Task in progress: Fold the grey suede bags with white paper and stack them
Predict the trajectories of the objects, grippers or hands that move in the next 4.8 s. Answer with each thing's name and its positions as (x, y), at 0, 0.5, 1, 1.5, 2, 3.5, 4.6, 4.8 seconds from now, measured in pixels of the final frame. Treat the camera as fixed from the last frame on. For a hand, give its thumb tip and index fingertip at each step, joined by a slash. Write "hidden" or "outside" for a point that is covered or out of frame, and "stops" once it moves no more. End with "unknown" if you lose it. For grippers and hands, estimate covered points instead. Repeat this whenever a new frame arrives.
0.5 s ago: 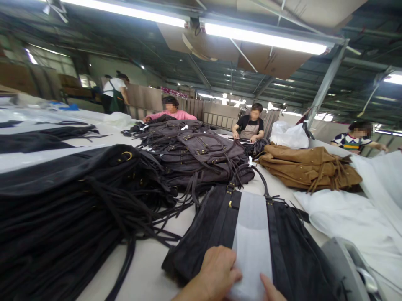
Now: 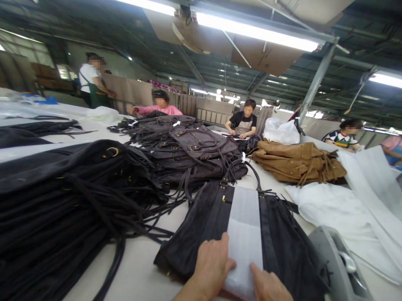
white paper strip: (244, 237) (246, 228) (245, 228) (248, 226) (246, 230) (245, 228) stops
left hand: (231, 262)/(227, 244) (244, 269)/(249, 263) (243, 258)/(251, 255) (245, 258)/(254, 250) (249, 272)/(258, 252) (253, 278)/(259, 255) (250, 261)/(261, 250) (249, 260)/(260, 252)

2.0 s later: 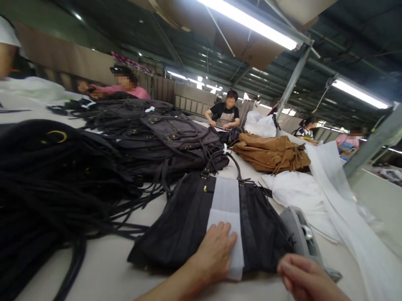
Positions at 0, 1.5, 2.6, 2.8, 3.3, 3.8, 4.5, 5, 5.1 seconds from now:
left hand: (228, 258)/(236, 239) (231, 263)/(237, 242) (228, 248)/(239, 237) (228, 248)/(238, 239) (229, 250)/(237, 241) (234, 267)/(236, 247) (239, 256)/(236, 255) (236, 264)/(235, 252) (233, 263)/(234, 250)
right hand: (271, 254)/(269, 265) (239, 199)/(241, 199) (315, 236)/(318, 249) (317, 239)/(327, 251) (333, 291)/outside (252, 235)/(252, 238) (215, 206)/(217, 208) stops

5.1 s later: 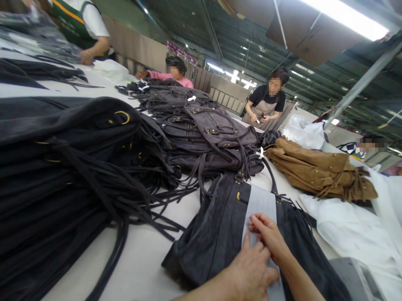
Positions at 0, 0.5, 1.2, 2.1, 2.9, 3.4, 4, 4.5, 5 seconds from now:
dark grey suede bag bundle: (251, 242) (251, 242) (251, 242) (251, 242) (255, 242) (256, 241) (252, 241) (256, 248) (259, 256)
white paper strip: (261, 238) (258, 236) (260, 236) (259, 236) (260, 228) stops
left hand: (273, 298)/(273, 280) (275, 290)/(271, 279) (274, 286)/(268, 280) (272, 293)/(266, 283) (191, 243)/(203, 235) (208, 230)/(215, 227) (191, 256)/(186, 250) (171, 276)/(188, 256) (166, 270)/(184, 259)
right hand: (252, 216)/(250, 221) (252, 208)/(256, 211) (249, 221)/(252, 207) (265, 229)/(258, 226) (192, 263)/(186, 234) (196, 276)/(194, 251) (190, 288)/(201, 251) (192, 270)/(201, 236) (192, 294)/(176, 262)

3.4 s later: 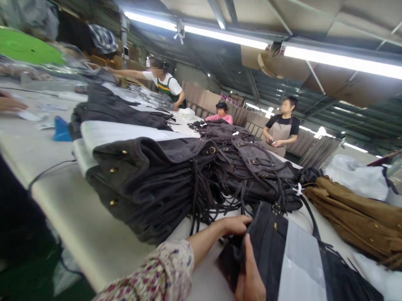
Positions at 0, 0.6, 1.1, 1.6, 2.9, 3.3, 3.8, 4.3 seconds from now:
dark grey suede bag bundle: (298, 264) (294, 261) (298, 265) (301, 277) (300, 252) (298, 250) (295, 250) (302, 248)
left hand: (253, 239)/(258, 238) (240, 254)/(235, 248) (231, 255)/(239, 250) (224, 253)/(234, 254) outside outside outside outside
right hand: (245, 269)/(247, 244) (241, 275)/(250, 249) (243, 260)/(249, 238) (242, 281)/(237, 244) unknown

